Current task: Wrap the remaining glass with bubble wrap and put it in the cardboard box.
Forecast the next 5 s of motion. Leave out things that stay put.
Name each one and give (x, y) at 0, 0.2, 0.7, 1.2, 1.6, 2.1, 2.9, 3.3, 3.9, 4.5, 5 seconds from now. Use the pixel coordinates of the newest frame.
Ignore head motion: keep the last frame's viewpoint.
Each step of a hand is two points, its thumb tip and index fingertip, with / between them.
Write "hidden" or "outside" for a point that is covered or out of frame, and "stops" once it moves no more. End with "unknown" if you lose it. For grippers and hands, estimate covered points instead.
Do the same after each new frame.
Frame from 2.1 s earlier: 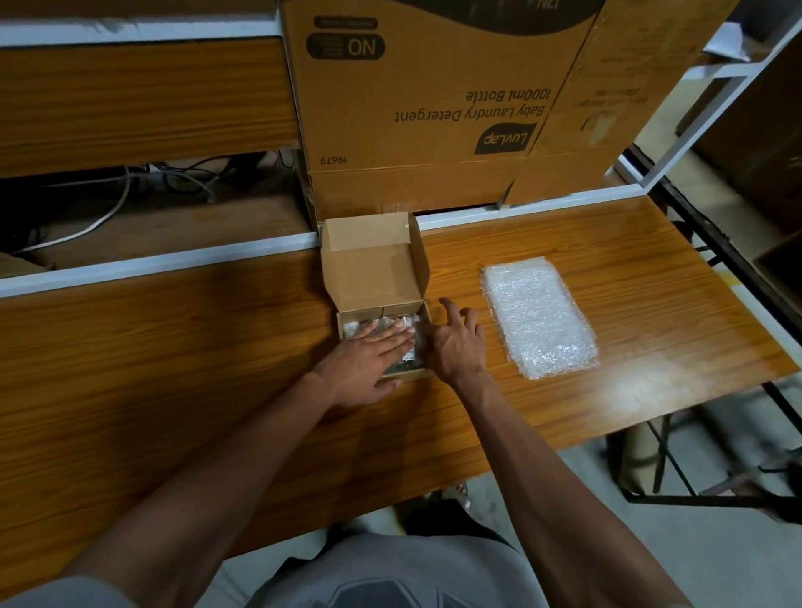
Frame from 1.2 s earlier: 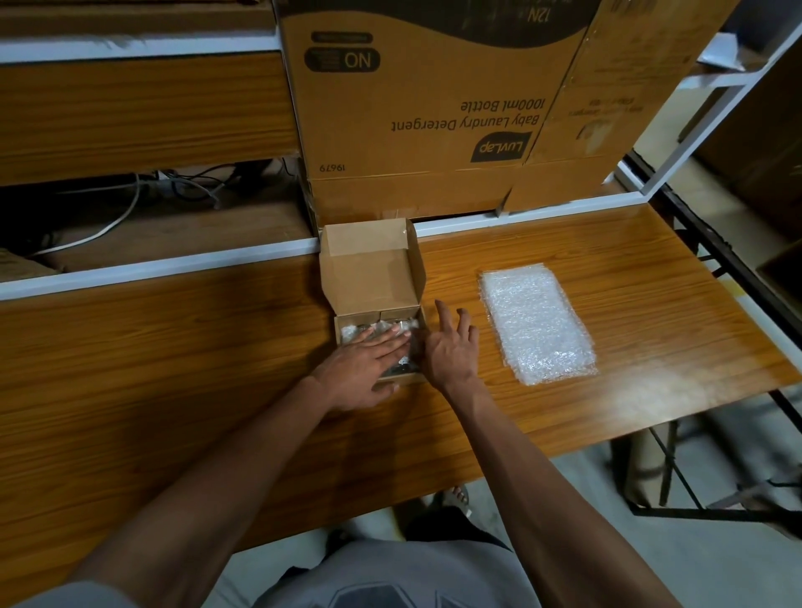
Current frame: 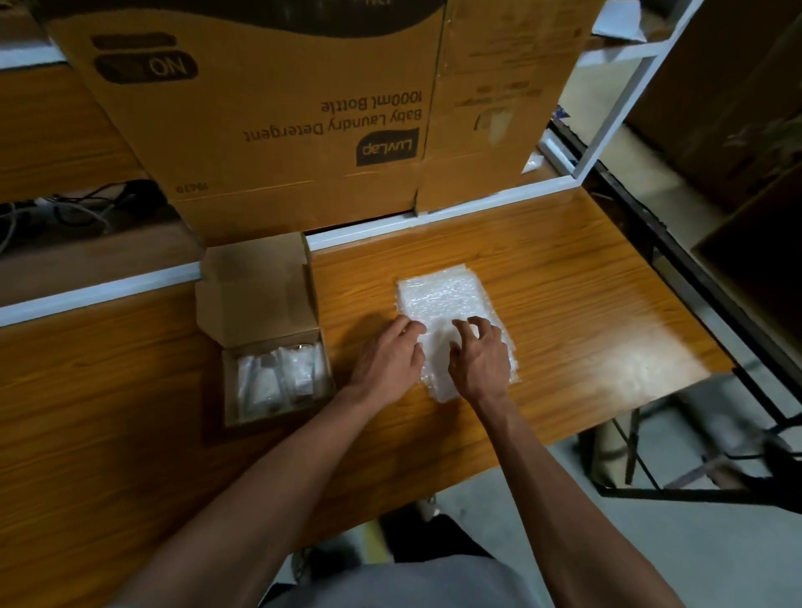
clear bubble wrap sheet: (454, 328) (454, 328) (454, 328) (459, 332) (459, 333) (455, 335) (438, 331) (421, 326) (356, 331) (323, 336) (301, 326)
left hand: (419, 344)/(423, 331) (429, 325)/(420, 299) (430, 299)/(415, 279) (437, 300)/(427, 287) (432, 289)/(435, 280) (438, 286)/(447, 285) (426, 298)/(392, 279) (398, 294)/(390, 269) (327, 291)/(325, 292) (293, 331)/(280, 310) (268, 334)/(231, 283)
right hand: (457, 353)/(460, 328) (460, 337)/(470, 312) (451, 332)/(458, 302) (452, 333)/(458, 303) (451, 332)/(458, 303) (454, 314)/(500, 280) (453, 314)/(457, 302) (439, 289)/(462, 252) (381, 289)/(391, 293) (346, 287)/(364, 320) (317, 331)/(348, 289)

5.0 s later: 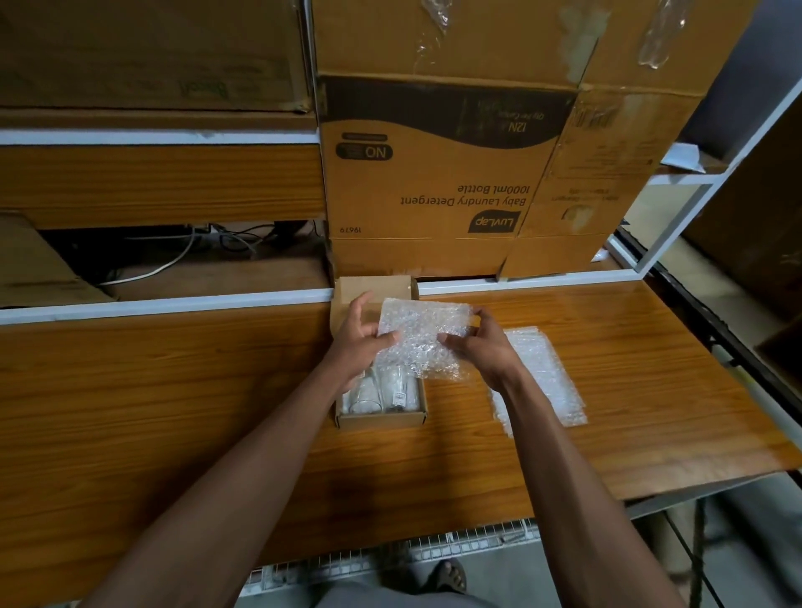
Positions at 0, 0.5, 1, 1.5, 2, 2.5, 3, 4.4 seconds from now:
clear bubble wrap sheet: (422, 337) (416, 336) (412, 343) (411, 340) (412, 342) (413, 342) (405, 341) (382, 351)
left hand: (400, 337)/(376, 296) (393, 331)/(394, 313) (396, 338)/(391, 331) (395, 326)/(385, 333) (398, 333)/(384, 334) (385, 340)/(390, 332) (373, 340)/(386, 335) (361, 355)/(362, 346)
right hand: (439, 341)/(461, 316) (436, 340)/(459, 289) (441, 333)/(445, 329) (427, 334)/(436, 335) (430, 336)/(433, 332) (438, 341)/(433, 336) (442, 335)/(428, 337) (403, 355)/(403, 345)

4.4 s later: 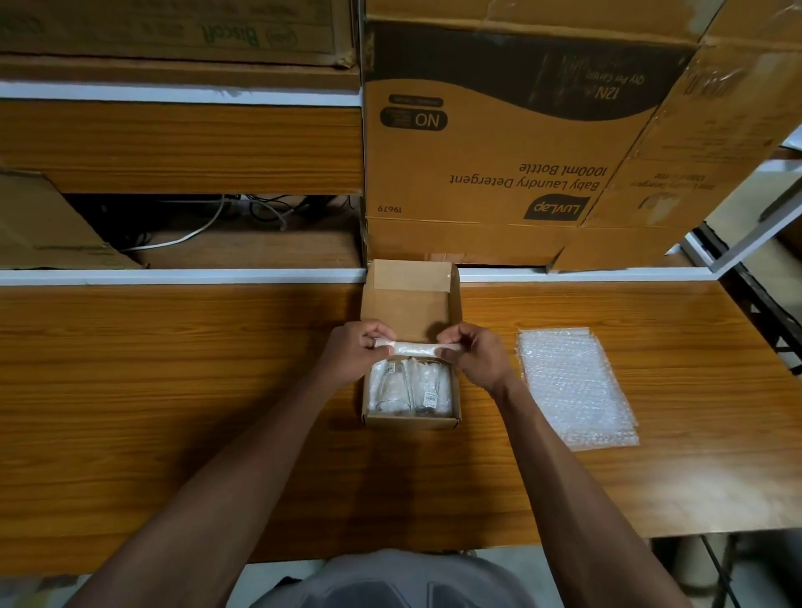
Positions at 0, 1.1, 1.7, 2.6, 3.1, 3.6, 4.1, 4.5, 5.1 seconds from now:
clear bubble wrap sheet: (416, 349) (413, 358) (402, 358) (404, 359) (405, 358) (408, 360) (411, 362) (407, 360) hidden
left hand: (392, 352)/(394, 341) (379, 362)/(385, 356) (383, 371)/(381, 357) (393, 382)/(388, 352) (382, 378)/(373, 363) (389, 374)/(375, 367) (403, 375)/(399, 353) (394, 374)/(375, 365) (437, 377)/(438, 362)
right hand: (438, 355)/(439, 344) (443, 368)/(429, 358) (390, 379)/(414, 351) (391, 382)/(413, 353) (395, 382)/(425, 358) (400, 382)/(433, 360) (402, 381)/(427, 354) (400, 384)/(435, 359) (498, 389)/(504, 374)

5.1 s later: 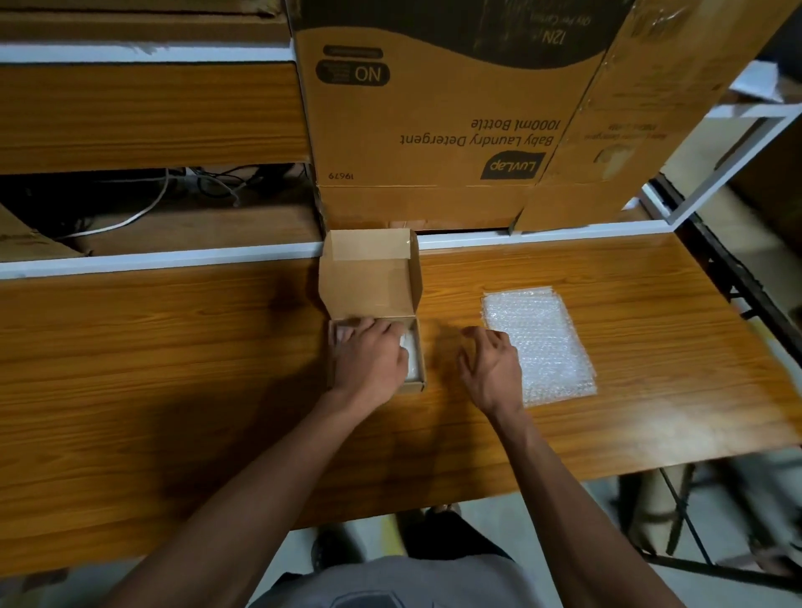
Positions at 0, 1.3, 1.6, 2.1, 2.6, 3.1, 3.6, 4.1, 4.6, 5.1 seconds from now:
clear bubble wrap sheet: (539, 345) (546, 346) (546, 341) (531, 329) (534, 318) (539, 322) (548, 328) (551, 337) (556, 346) (559, 350)
left hand: (401, 346)/(402, 331) (522, 310)/(520, 297) (541, 307)/(530, 294) (522, 296)/(517, 287) (508, 306)/(503, 297) (504, 307)/(502, 302) (503, 312)/(501, 301) (501, 315)/(509, 308) (497, 319)/(509, 319) (509, 346)/(523, 324)
right hand: (463, 353)/(468, 338) (537, 358)/(544, 327) (548, 322)/(591, 297) (543, 307)/(547, 307) (563, 321)/(562, 315) (563, 333)/(561, 334) (583, 332)/(584, 326) (608, 349)/(592, 325) (615, 348)/(597, 339) (601, 333)/(604, 316)

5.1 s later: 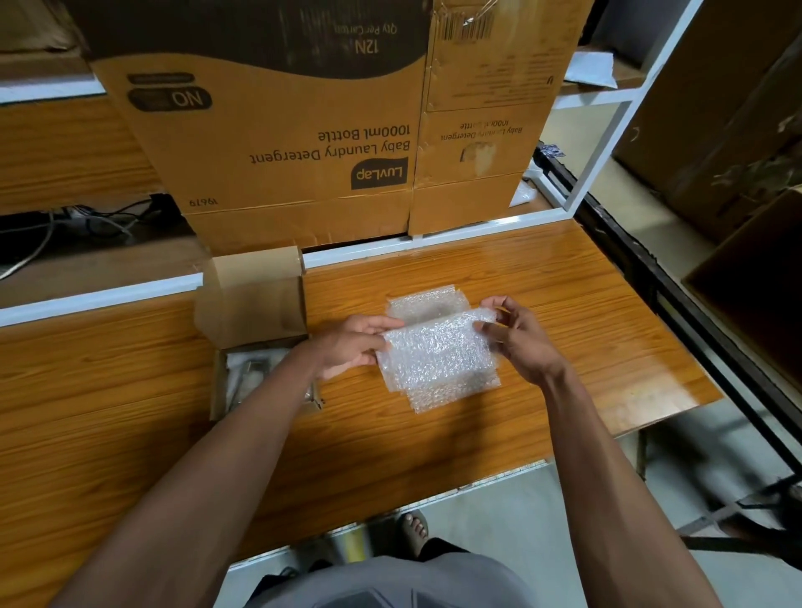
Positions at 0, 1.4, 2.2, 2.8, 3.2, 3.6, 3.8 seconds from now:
clear bubble wrap sheet: (437, 349) (398, 337) (378, 324) (389, 334) stops
left hand: (388, 352)/(404, 328) (407, 323)/(397, 305) (357, 313)/(355, 312) (353, 323)/(357, 303) (355, 321)/(359, 308) (339, 320)/(358, 315) (341, 314)/(361, 315)
right hand: (475, 326)/(478, 309) (411, 285)/(424, 269) (401, 310)/(399, 305) (428, 326)/(413, 311) (425, 328)/(415, 305) (434, 312)/(422, 313) (440, 304)/(418, 312)

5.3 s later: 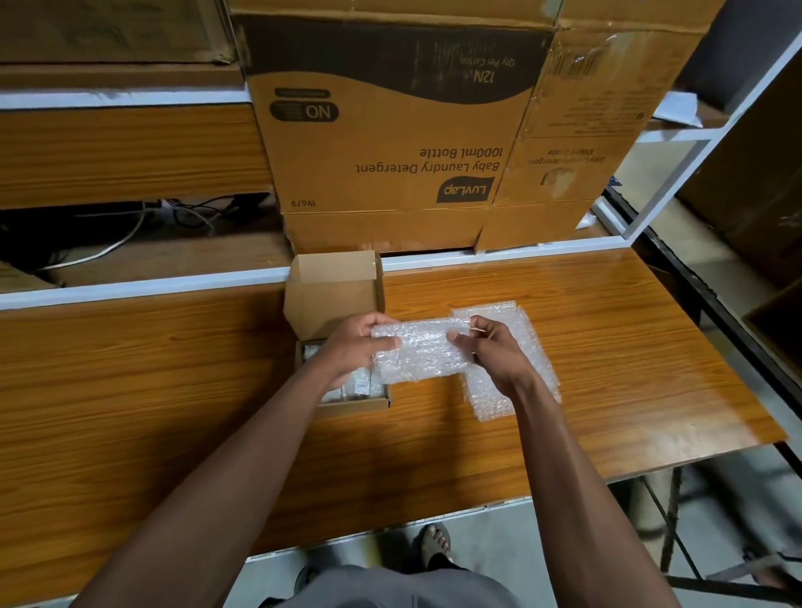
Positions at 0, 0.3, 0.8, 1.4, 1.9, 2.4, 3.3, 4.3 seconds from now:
clear bubble wrap sheet: (422, 349) (418, 346) (432, 345) (446, 340) (433, 352) (388, 367) (341, 393) (337, 397)
left hand: (401, 343)/(398, 326) (393, 334)/(393, 321) (396, 339)/(406, 331) (421, 339)/(419, 320) (406, 349)/(406, 341) (352, 364)/(361, 363) (320, 397)/(324, 383) (307, 400)/(315, 389)
right hand: (449, 335)/(470, 336) (447, 342)/(444, 333) (470, 348)/(459, 339) (469, 342)/(470, 329) (462, 358)/(460, 351) (416, 356)/(417, 369) (368, 392)/(356, 385) (370, 410)/(359, 389)

